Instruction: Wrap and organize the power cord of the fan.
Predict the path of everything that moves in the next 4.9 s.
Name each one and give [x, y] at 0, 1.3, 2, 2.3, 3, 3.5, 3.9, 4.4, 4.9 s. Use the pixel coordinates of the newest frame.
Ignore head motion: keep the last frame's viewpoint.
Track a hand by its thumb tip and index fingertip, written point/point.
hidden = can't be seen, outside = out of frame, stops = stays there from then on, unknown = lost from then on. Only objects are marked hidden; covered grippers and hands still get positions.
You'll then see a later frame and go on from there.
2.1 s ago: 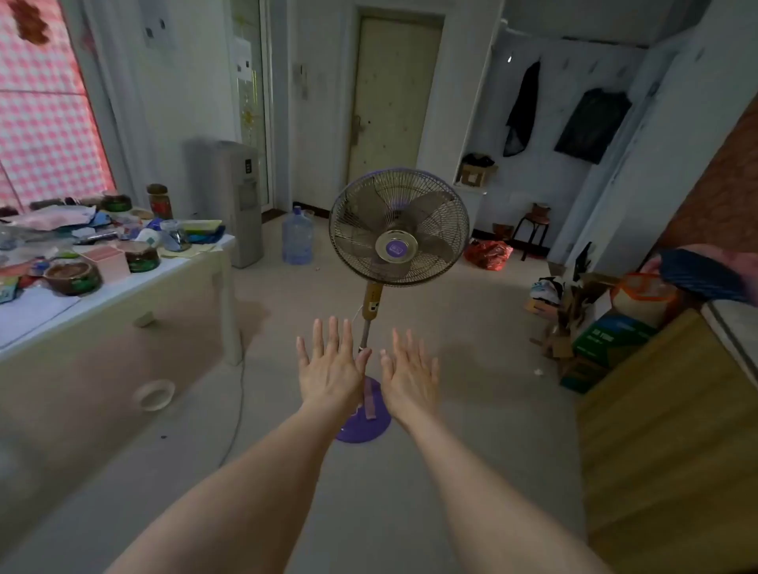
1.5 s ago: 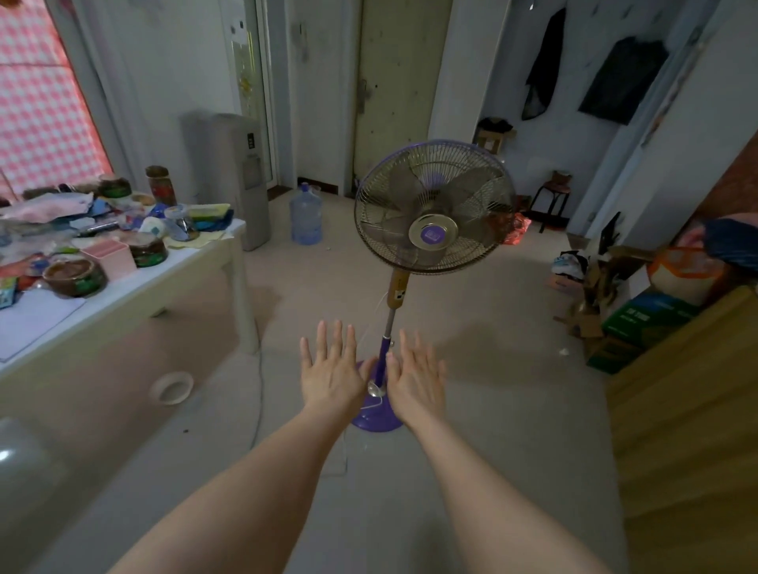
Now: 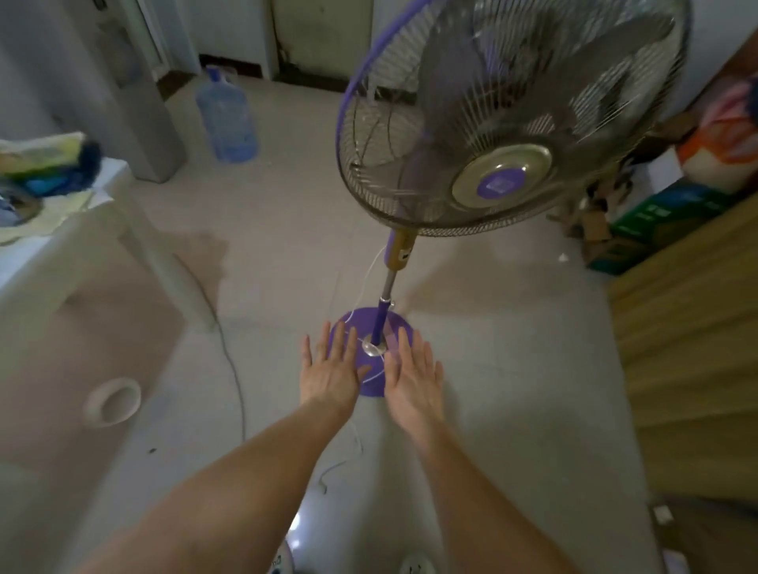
white fan power cord: [371, 379] [359, 379] [347, 331] [349, 326] [342, 338] [352, 357] [357, 362] [358, 360] [365, 369]
left hand: [364, 358]/[349, 322] [339, 463]/[335, 452] [343, 372]/[354, 384] [329, 369]/[345, 379] [327, 376]/[349, 391] [330, 370]/[343, 374] [362, 391]/[371, 394] [370, 394]/[372, 394] [367, 419]/[368, 404]
right hand: [392, 353]/[404, 327] [347, 437]/[352, 418] [350, 406]/[345, 388] [357, 393]/[357, 381] [372, 380]/[373, 372] [370, 384]/[363, 375] [366, 387]/[358, 380] [373, 370]/[375, 379] [362, 398]/[356, 401]

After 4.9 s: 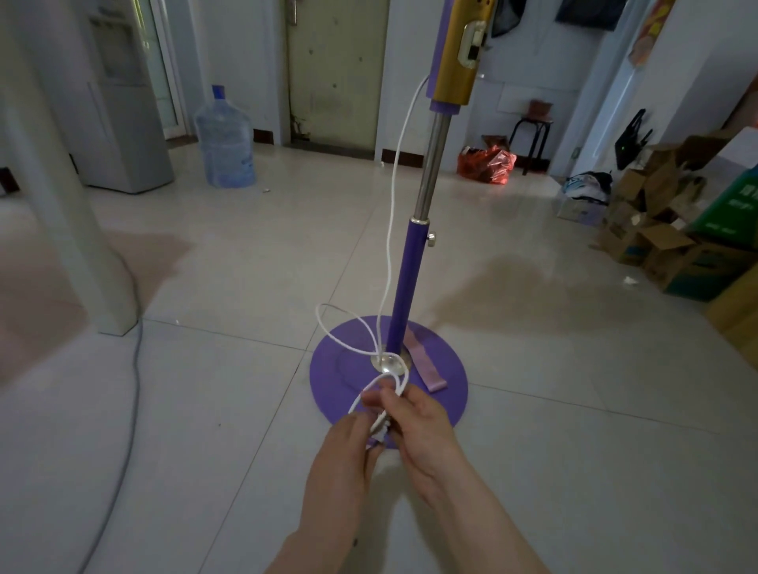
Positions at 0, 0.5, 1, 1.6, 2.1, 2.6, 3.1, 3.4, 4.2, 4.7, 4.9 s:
white fan power cord: [381, 367] [398, 404] [451, 413] [437, 419] [420, 380] [401, 383] [400, 356] [394, 360] [391, 388] [417, 366] [407, 348]
left hand: [392, 445]/[393, 408] [366, 379]/[406, 326] [343, 472]/[353, 455] [332, 499]/[352, 478] [408, 403]/[398, 354] [395, 401]/[386, 410] [388, 363]/[393, 378] [402, 406]/[391, 377] [381, 398]/[396, 362] [394, 355]/[398, 386] [402, 339]/[423, 380]
right hand: [380, 387]/[366, 396] [430, 409]/[410, 418] [498, 417]/[495, 436] [480, 412]/[466, 421] [450, 380]/[436, 393] [456, 366]/[443, 375] [434, 356]/[426, 349] [417, 372]/[405, 359] [382, 391]/[375, 390] [452, 358]/[435, 379] [424, 368]/[411, 377]

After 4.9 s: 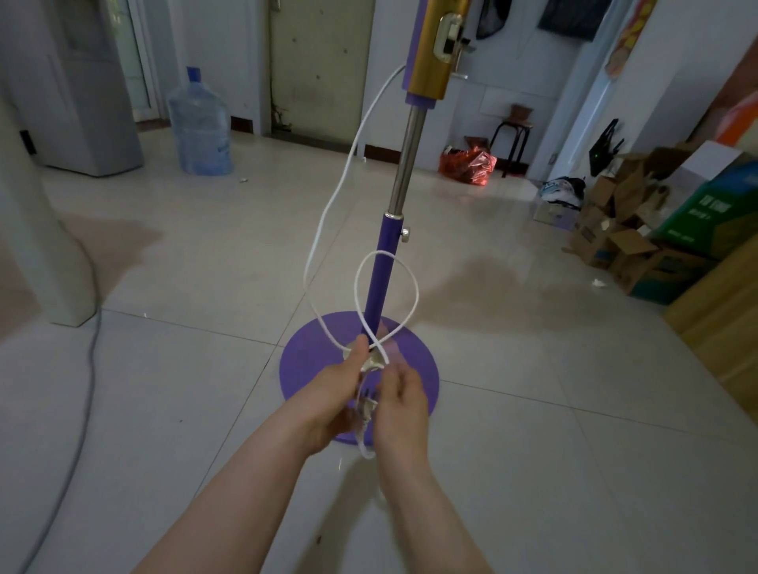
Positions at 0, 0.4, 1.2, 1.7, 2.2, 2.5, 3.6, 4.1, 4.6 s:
white fan power cord: [373, 343] [325, 337] [322, 357] [367, 364] [372, 369] [379, 370] [307, 400] [331, 399] [359, 382]
left hand: [367, 334]/[388, 376] [366, 372]/[371, 384] [351, 350]/[363, 328] [345, 370]/[351, 379] [312, 395]/[288, 404] [288, 352]/[280, 302] [304, 280]/[274, 299] unknown
right hand: [389, 364]/[376, 373] [332, 397]/[330, 375] [386, 372]/[380, 392] [440, 343]/[435, 358] [446, 323]/[442, 339] [455, 322]/[447, 337] [291, 451]/[309, 387] [339, 358]/[326, 306] [364, 336]/[363, 296]

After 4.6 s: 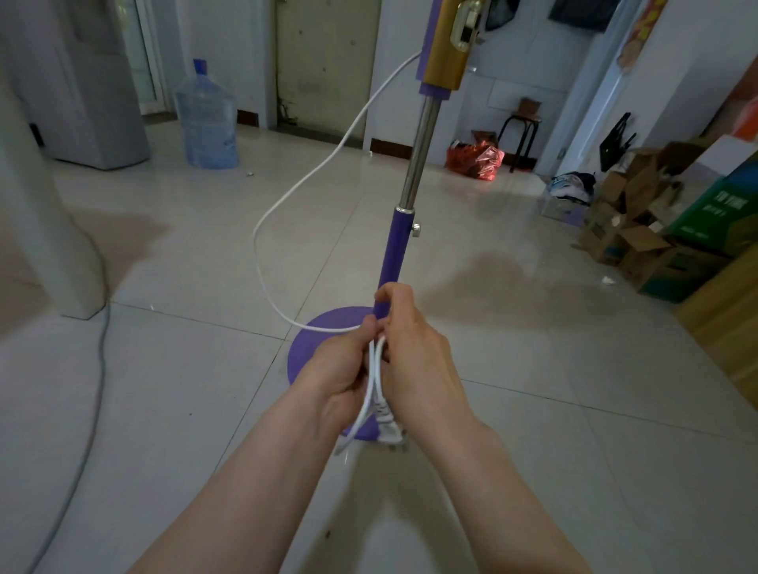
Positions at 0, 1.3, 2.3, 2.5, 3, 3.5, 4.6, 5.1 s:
white fan power cord: [373, 379] [376, 330] [352, 318] [354, 314] [368, 316] [378, 324] [366, 293] [335, 288]
left hand: [379, 320]/[406, 327] [341, 278]/[350, 295] [290, 271]/[302, 306] [288, 287]/[300, 329] [301, 291]/[353, 311] [393, 257]/[384, 287] [340, 316]/[359, 334] [314, 231]/[335, 268]
right hand: [379, 332]/[378, 292] [417, 315]/[405, 310] [441, 306]/[416, 319] [399, 316]/[381, 316] [405, 302]/[390, 319] [388, 265]/[401, 293] [398, 300]/[382, 304] [347, 252]/[346, 267]

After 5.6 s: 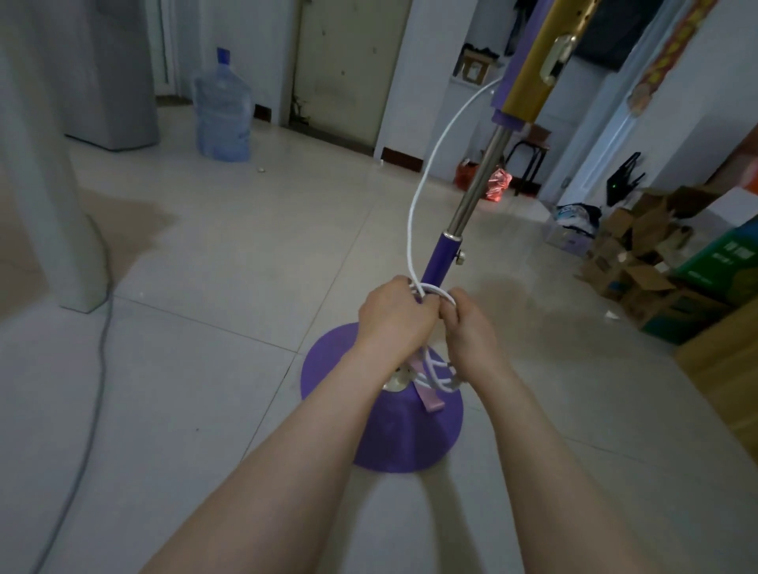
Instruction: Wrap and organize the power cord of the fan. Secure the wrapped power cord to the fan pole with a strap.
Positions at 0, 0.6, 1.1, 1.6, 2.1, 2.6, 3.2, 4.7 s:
white fan power cord: [432, 320] [406, 250] [399, 243] [429, 222] [430, 197] [439, 169] [442, 190] [451, 240]
pink ribbon strap: [428, 391] [428, 391] [428, 391] [428, 391] [428, 391] [428, 391] [428, 391] [415, 359]
left hand: [430, 294]/[417, 297] [385, 215]/[394, 247] [387, 214]/[400, 260] [428, 200]/[415, 175] [492, 112]/[445, 146] [441, 124]/[431, 132] [440, 139]/[431, 158] [459, 198]/[453, 212]
right hand: [442, 301]/[437, 314] [429, 241]/[447, 223] [400, 271]/[384, 274] [462, 212]/[462, 209] [457, 166]/[454, 151] [441, 186]/[445, 199] [457, 255]/[441, 259] [421, 382]/[421, 385]

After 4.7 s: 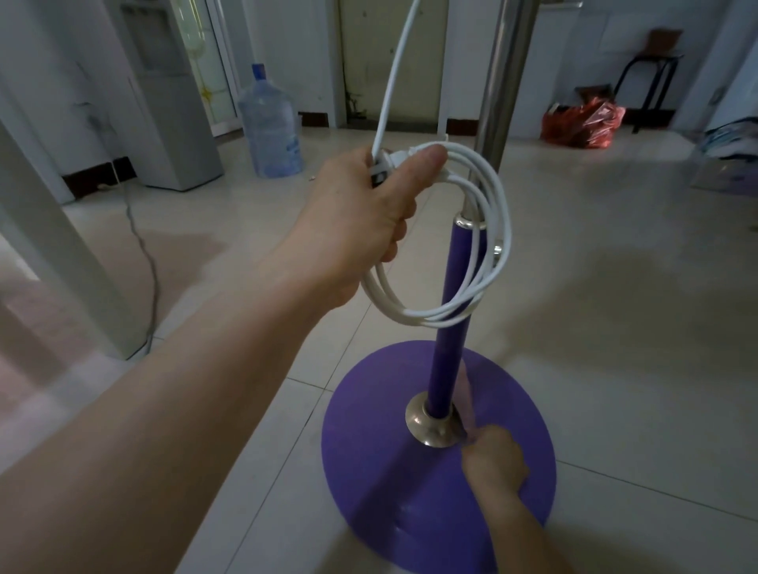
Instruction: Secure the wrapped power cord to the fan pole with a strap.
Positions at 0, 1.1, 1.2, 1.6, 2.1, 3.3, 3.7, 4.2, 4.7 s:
white fan power cord: [438, 237] [394, 192] [396, 195] [374, 188] [378, 200] [376, 217] [349, 218] [357, 197] [324, 161]
left hand: [435, 149]/[434, 182] [398, 40]/[400, 114] [400, 42]/[401, 128] [385, 48]/[369, 115] [392, 59]/[372, 123] [404, 78]/[364, 157] [391, 99]/[343, 157] [283, 69]/[314, 95] [229, 78]/[307, 138]
right hand: [475, 438]/[479, 440] [441, 138]/[417, 165] [435, 136]/[412, 165] [464, 221]/[448, 226] [391, 194]/[367, 185] [442, 204]/[409, 239] [381, 162]/[381, 238] [408, 208]/[404, 246] [373, 179]/[351, 213]

